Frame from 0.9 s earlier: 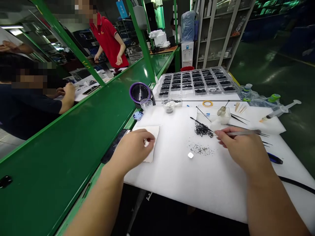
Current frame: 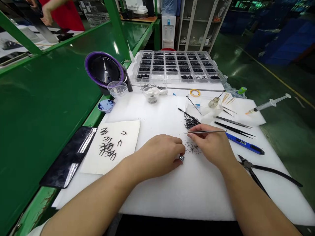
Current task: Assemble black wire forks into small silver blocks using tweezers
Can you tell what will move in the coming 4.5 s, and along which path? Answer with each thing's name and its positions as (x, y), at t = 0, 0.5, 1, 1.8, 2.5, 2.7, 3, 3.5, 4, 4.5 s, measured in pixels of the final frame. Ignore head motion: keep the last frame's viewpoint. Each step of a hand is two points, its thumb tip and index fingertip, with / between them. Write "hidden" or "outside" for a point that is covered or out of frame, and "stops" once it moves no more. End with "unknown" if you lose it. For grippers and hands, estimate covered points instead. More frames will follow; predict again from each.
long silver tweezers: (206, 132) (206, 132) (213, 131) (217, 129) (221, 131) (222, 133) (224, 134) (225, 133) (231, 143) (231, 149)
left hand: (178, 160)/(180, 160) (176, 158)/(175, 161) (180, 139)/(182, 134) (176, 136)/(177, 142) (184, 135)/(187, 133) (185, 136)/(187, 133) (183, 136)/(185, 132) (183, 137)/(189, 133) (183, 137)/(188, 135) (187, 131)/(191, 133)
right hand: (189, 134)/(190, 134) (188, 134)/(189, 134) (190, 134)/(193, 134) (194, 131)/(197, 131) (199, 132)/(200, 132) (198, 133)/(199, 132) (196, 134)/(199, 133) (200, 134)/(201, 133) (197, 141)/(197, 137) (199, 140)/(198, 136)

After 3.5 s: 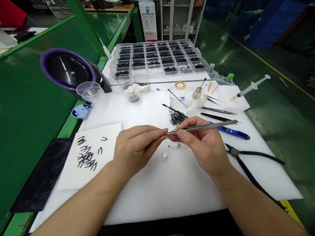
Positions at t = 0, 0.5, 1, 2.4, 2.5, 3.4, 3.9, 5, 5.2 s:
long silver tweezers: (203, 127) (210, 137) (210, 143) (192, 151) (190, 151) (188, 158) (193, 174) (192, 167) (193, 152)
small silver block: (164, 156) (164, 156) (164, 156) (167, 158) (167, 158) (170, 160) hidden (170, 161) (172, 158)
left hand: (164, 137)/(168, 132) (163, 137)/(168, 134) (166, 129)/(172, 131) (154, 154)/(153, 161) (155, 154)/(153, 161) (163, 155)/(158, 162) (164, 154)/(163, 161) (161, 154)/(163, 159) (164, 153)/(163, 158)
right hand: (177, 132)/(179, 131) (175, 139)/(175, 136) (178, 138)/(174, 135) (174, 160)/(169, 156) (174, 160)/(169, 156) (174, 162)/(171, 159) (175, 167)/(171, 166) (177, 166)/(172, 162) (181, 153)/(182, 147)

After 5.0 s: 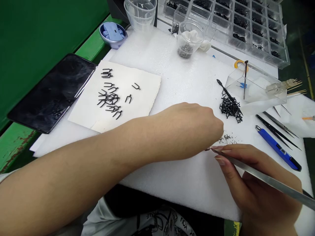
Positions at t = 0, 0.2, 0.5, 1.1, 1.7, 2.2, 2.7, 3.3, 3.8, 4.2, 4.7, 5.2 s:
long silver tweezers: (263, 177) (296, 165) outside outside outside outside (297, 170) (289, 168) (287, 178) (284, 185) (280, 192) (282, 182)
small silver block: (208, 149) (218, 148) (236, 147) (300, 143) (297, 142) (273, 141) (225, 149) (219, 146) (219, 146) (210, 143) (214, 146) (211, 144)
left hand: (202, 137)/(202, 143) (212, 138)/(207, 143) (266, 144)/(265, 145) (251, 142)/(289, 147) (251, 144)/(286, 148) (244, 144)/(252, 136) (203, 142)/(200, 141) (205, 141)/(198, 142) (204, 140)/(199, 143) (204, 141)/(201, 143) (205, 140)/(206, 146) (205, 138)/(205, 145)
right hand: (221, 160)/(223, 154) (252, 152)/(268, 148) (294, 157)/outside (291, 153)/(308, 151) (287, 152)/(301, 150) (269, 150)/(280, 147) (227, 155)/(232, 150) (220, 152)/(226, 147) (220, 154)/(226, 147) (218, 155)/(222, 151) (218, 156)/(218, 153) (220, 153)/(223, 151)

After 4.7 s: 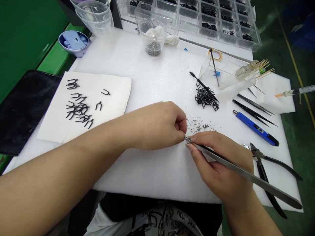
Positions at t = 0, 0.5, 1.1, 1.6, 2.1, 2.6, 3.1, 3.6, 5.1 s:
long silver tweezers: (244, 172) (246, 162) (245, 159) (270, 141) (248, 133) (246, 131) (272, 140) (286, 165) (269, 164)
small silver block: (187, 139) (183, 138) (183, 137) (182, 138) (182, 138) (182, 138) hidden hidden (180, 137)
left hand: (180, 135)/(181, 140) (179, 133)/(181, 140) (179, 134)/(182, 140) (182, 122)/(186, 125) (189, 123)/(195, 130) (190, 125)/(196, 132) (188, 125)/(194, 130) (187, 122)/(190, 126) (179, 137)/(180, 136)
right hand: (194, 148)/(191, 145) (195, 145)/(195, 142) (195, 146)/(195, 140) (219, 125)/(223, 121) (212, 126)/(213, 123) (212, 125)/(212, 122) (226, 128)/(232, 126) (235, 142)/(241, 140) (251, 154)/(255, 156)

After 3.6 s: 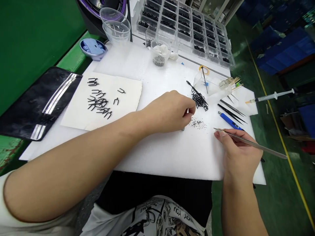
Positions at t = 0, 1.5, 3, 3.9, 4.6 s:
long silver tweezers: (250, 143) (240, 141) (233, 147) (226, 149) (221, 143)
left hand: (187, 115)/(189, 119) (180, 127)/(180, 127) (184, 129)/(186, 131) (181, 132)/(180, 131) (181, 130)/(177, 131)
right hand: (219, 131)/(224, 131) (230, 136)/(232, 138) (203, 139)/(206, 136) (201, 141)/(200, 136) (194, 138)/(194, 133)

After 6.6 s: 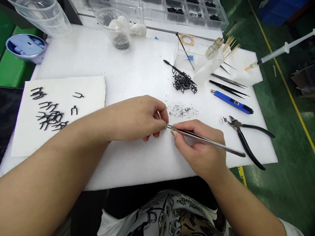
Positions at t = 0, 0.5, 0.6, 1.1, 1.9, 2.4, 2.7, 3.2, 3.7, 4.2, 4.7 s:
long silver tweezers: (206, 140) (256, 145) (254, 142) (244, 136) (240, 134) (244, 141) (218, 145) (214, 146) (213, 146) (209, 152) (207, 147)
right hand: (177, 133)/(173, 130) (207, 133)/(212, 124) (212, 131)/(216, 124) (210, 126)/(212, 123) (208, 126)/(210, 122) (205, 129)/(208, 125) (183, 138)/(182, 132) (181, 139)/(178, 133) (180, 139)/(177, 133) (180, 138)/(176, 135) (178, 137)/(175, 136)

